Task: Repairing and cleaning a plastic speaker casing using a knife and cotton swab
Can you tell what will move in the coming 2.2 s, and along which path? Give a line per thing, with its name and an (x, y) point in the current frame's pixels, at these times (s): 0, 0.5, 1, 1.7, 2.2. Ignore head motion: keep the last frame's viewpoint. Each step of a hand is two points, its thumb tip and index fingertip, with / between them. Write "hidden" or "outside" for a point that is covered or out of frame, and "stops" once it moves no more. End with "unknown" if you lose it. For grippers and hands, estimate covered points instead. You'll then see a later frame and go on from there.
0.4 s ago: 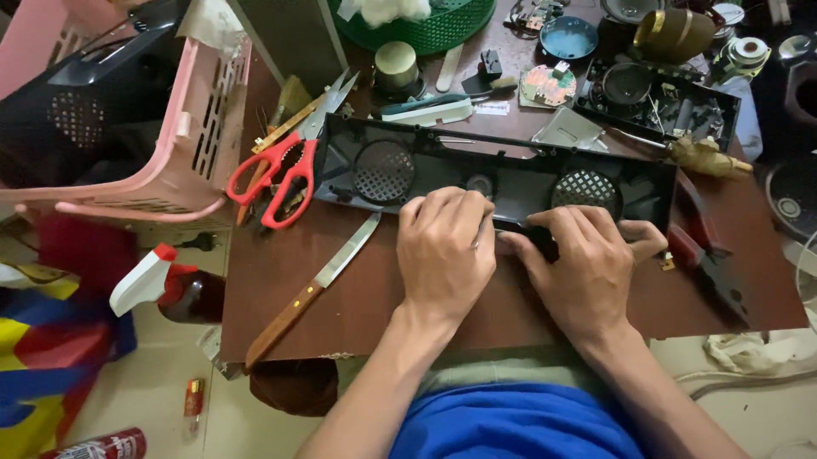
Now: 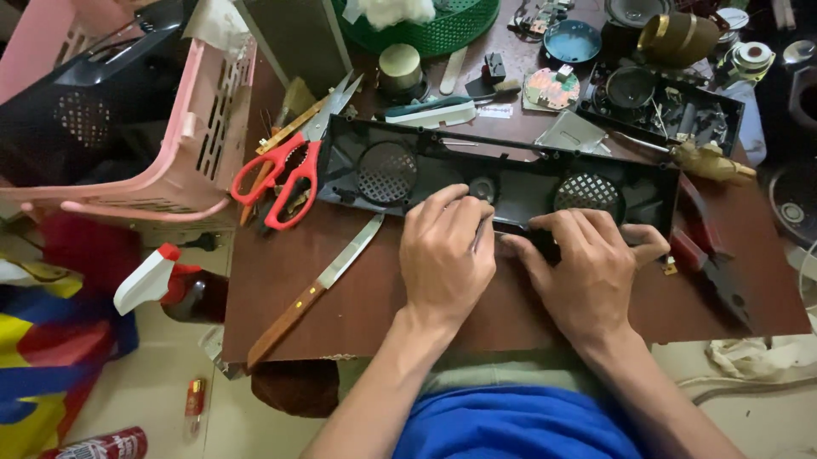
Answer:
slim flat metal tool: (479, 235) (471, 230) (479, 213) (423, 214) (420, 230)
left hand: (484, 214)/(488, 217) (474, 203)/(476, 205) (478, 199)/(479, 198) (457, 208)/(455, 215) (450, 224)/(444, 226)
right hand: (514, 236)/(534, 223) (510, 238)/(535, 225) (517, 237)/(536, 226) (500, 232)/(529, 209) (492, 220)/(496, 222)

